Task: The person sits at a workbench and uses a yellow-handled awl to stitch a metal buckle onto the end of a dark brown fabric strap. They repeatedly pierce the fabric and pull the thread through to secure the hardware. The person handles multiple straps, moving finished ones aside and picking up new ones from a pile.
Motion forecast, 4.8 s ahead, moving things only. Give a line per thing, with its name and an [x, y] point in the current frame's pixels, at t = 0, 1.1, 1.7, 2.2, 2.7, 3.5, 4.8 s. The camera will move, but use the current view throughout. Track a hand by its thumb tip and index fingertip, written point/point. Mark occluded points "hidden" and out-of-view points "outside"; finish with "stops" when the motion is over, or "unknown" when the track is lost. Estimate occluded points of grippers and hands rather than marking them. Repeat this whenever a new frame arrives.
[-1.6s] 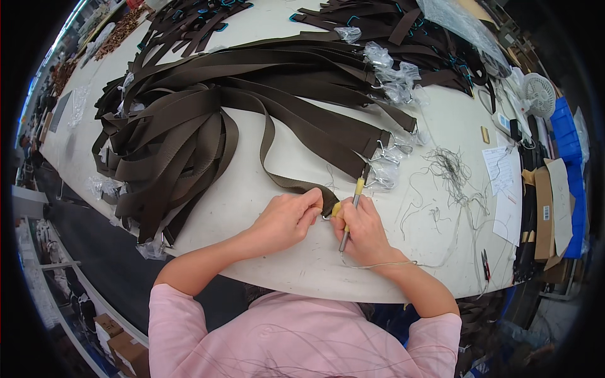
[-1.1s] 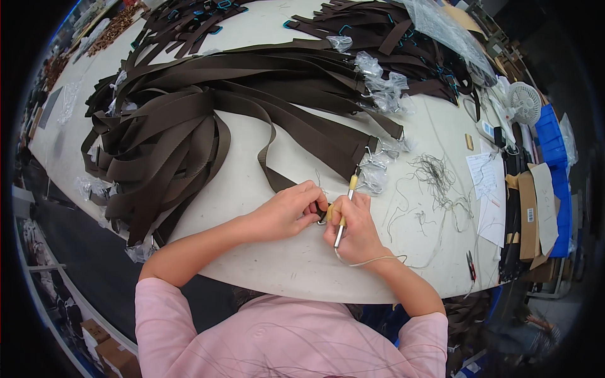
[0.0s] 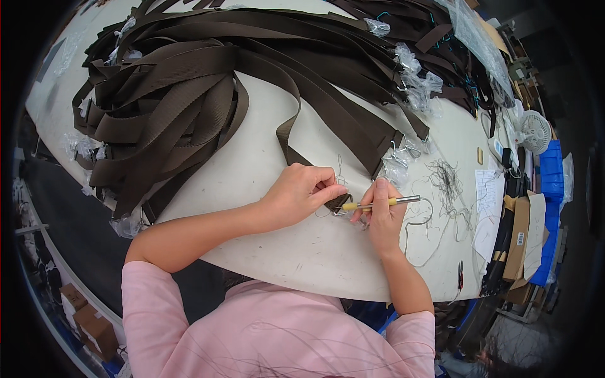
yellow-handled metal awl tool: [380, 202] [377, 205] [391, 192] [385, 191] [385, 191] [374, 199] [385, 193]
left hand: [343, 191]/[327, 196] [342, 185]/[329, 191] [327, 200]/[324, 194] [327, 199]/[326, 193] [328, 199]/[326, 193] [324, 196]/[324, 194] [334, 189]/[335, 188]
right hand: [381, 180]/[366, 204] [374, 181]/[361, 206] [402, 170]/[375, 191] [389, 169]/[367, 190] [389, 168]/[368, 191] [375, 176]/[358, 202] [390, 169]/[371, 196]

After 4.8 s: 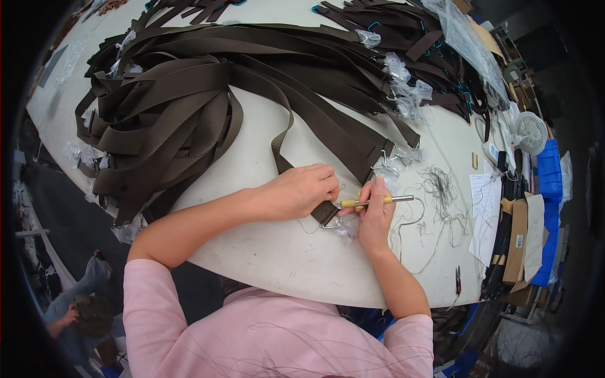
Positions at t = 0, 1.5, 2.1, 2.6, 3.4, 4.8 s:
yellow-handled metal awl tool: [376, 200] [362, 235] [379, 210] [375, 208] [380, 223] [400, 211]
left hand: [327, 198]/[328, 197] [309, 214]/[328, 200] [332, 208]/[330, 203] [332, 204]/[326, 204] [303, 222]/[309, 211] [312, 218]/[325, 203]
right hand: [381, 177]/[363, 204] [341, 226]/[347, 219] [387, 186]/[363, 209] [379, 186]/[359, 207] [390, 197]/[366, 223] [415, 189]/[391, 211]

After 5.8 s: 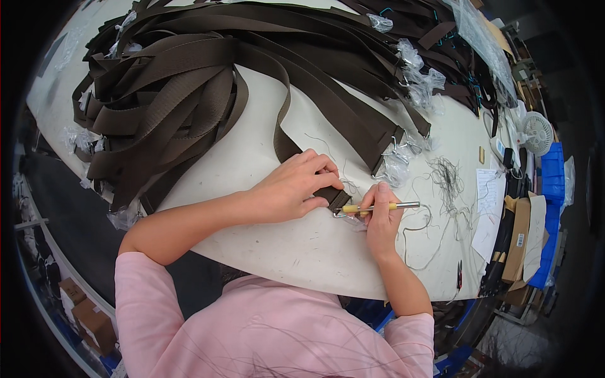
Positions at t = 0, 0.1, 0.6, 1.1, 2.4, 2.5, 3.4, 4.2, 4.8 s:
yellow-handled metal awl tool: [380, 206] [380, 207] [380, 206] [395, 195] [386, 195] [388, 195] [386, 157] [341, 241] [377, 206]
dark brown strap with metal buckle: [328, 110] [328, 110] [328, 110] [328, 110] [328, 110] [328, 110] [322, 97] [274, 105] [270, 109]
left hand: [322, 205]/[338, 190] [321, 205]/[338, 190] [321, 205]/[339, 190] [332, 201]/[332, 196] [329, 197]/[330, 193] [330, 197]/[331, 192] [43, 132]/[48, 104] [319, 186]/[328, 182] [328, 193]/[332, 182]
right hand: [385, 181]/[366, 210] [385, 180]/[365, 210] [383, 183]/[364, 207] [406, 171]/[384, 194] [389, 172]/[368, 194] [389, 172]/[368, 194] [360, 161]/[378, 145] [325, 236]/[339, 236] [351, 201]/[366, 202]

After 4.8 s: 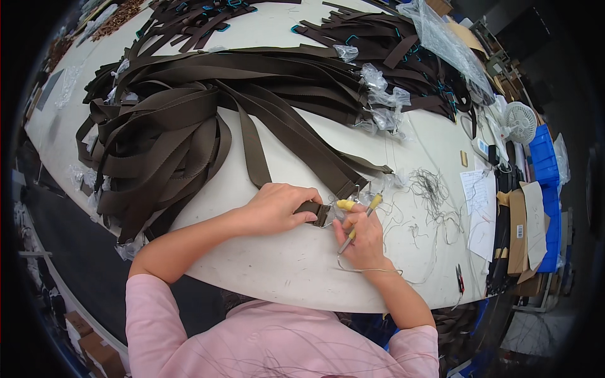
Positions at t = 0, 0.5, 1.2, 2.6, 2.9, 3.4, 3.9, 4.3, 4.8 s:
yellow-handled metal awl tool: [359, 225] [379, 233] [369, 220] [348, 233] [346, 237] [351, 239] [368, 210] [355, 208] [359, 210]
dark brown strap with metal buckle: [252, 148] [245, 168] [246, 167] [255, 159] [255, 164] stops
left hand: [312, 218]/[314, 208] [303, 244]/[304, 226] [306, 241]/[309, 218] [297, 225]/[310, 207] [307, 228]/[307, 217] [309, 222]/[306, 218] [310, 216]/[304, 216] stops
right hand: [335, 223]/[347, 222] [379, 227]/[360, 224] [371, 198]/[353, 220] [330, 239]/[334, 239] [328, 239]/[333, 240] [326, 241]/[334, 230] [366, 186]/[349, 216] [349, 184]/[339, 215] unknown

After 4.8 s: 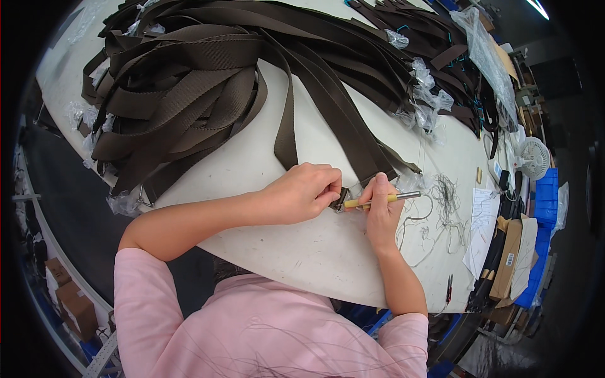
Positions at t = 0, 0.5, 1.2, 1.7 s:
yellow-handled metal awl tool: [386, 202] [390, 205] [375, 215] [364, 219]
dark brown strap with metal buckle: [285, 129] [285, 129] [285, 111] [279, 105]
left hand: [334, 195]/[329, 194] [332, 200]/[335, 190] [325, 196]/[341, 184] [338, 206]/[330, 200]

